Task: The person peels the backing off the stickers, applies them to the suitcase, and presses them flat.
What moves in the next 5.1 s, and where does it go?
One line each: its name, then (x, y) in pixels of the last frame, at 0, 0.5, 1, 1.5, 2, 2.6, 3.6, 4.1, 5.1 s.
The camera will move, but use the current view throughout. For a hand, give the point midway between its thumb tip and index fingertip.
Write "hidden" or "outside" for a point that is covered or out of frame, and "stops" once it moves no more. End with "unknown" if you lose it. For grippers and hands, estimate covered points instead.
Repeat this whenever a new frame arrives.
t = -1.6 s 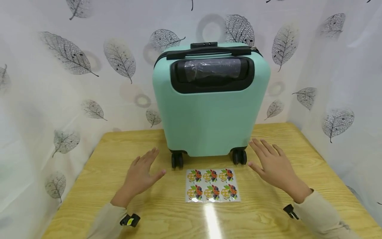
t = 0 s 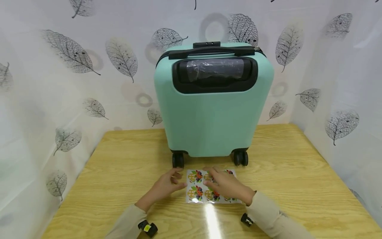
white sticker backing sheet: (213, 187) (213, 187) (213, 186) (214, 186) (215, 186) (217, 185) (221, 185) (217, 187) (218, 188)
left hand: (185, 177) (187, 178) (189, 178) (192, 175) (194, 175) (196, 174) (202, 176) stops

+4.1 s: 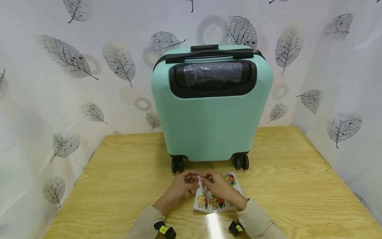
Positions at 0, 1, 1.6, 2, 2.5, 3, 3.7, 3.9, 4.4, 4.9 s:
colorful floral sticker: (201, 182) (201, 183) (202, 183) (200, 184) (202, 183) (204, 182) (205, 182) (206, 182) (209, 179) (213, 175)
left hand: (200, 180) (199, 181) (199, 181) (199, 181) (199, 181) (197, 181) (193, 181) (192, 181) (190, 180) (188, 179)
right hand: (200, 180) (199, 182) (201, 182) (199, 184) (200, 184) (203, 182) (208, 182) (209, 181) (215, 178) (220, 176)

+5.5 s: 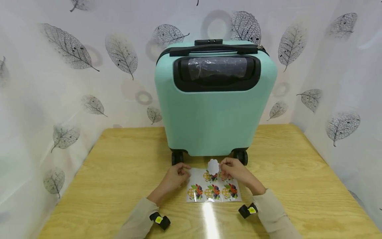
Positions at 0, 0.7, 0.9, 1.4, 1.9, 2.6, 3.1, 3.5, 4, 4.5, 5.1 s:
colorful floral sticker: (213, 167) (211, 158) (210, 158) (209, 158) (212, 160) (208, 157) (208, 157) (208, 157) (208, 151) (211, 134) (215, 119)
left hand: (190, 172) (201, 168) (205, 168) (209, 168) (209, 166) (201, 159) (201, 159) (201, 159) (201, 152) (203, 135) (206, 120)
right hand: (220, 168) (218, 160) (217, 160) (213, 159) (214, 159) (218, 157) (216, 158) (217, 159) (215, 154) (219, 137) (223, 122)

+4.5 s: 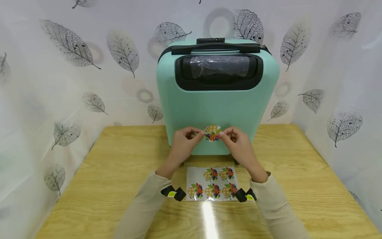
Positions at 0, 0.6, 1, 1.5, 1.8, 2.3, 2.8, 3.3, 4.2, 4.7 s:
colorful floral sticker: (213, 133) (215, 118) (217, 110) (216, 106) stops
left hand: (205, 134) (207, 119) (208, 111) (206, 107) (206, 106) (205, 106) (205, 105) (205, 105) (203, 106) (202, 106)
right hand: (220, 136) (225, 121) (227, 114) (226, 108) (226, 108) (225, 107) (225, 107) (224, 106) (225, 106) (229, 108)

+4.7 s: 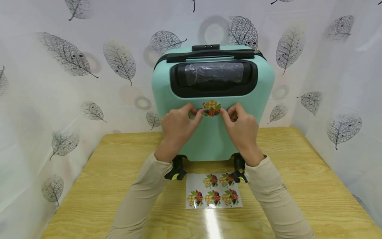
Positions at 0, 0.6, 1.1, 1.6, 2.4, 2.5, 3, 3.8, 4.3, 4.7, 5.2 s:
left hand: (198, 112) (188, 119) (182, 125) (183, 139) (187, 160) (188, 162) (189, 169) (193, 176) (196, 179) (197, 182) (199, 182)
right hand: (225, 113) (237, 117) (246, 124) (240, 135) (233, 152) (232, 154) (227, 164) (216, 179) (212, 182) stops

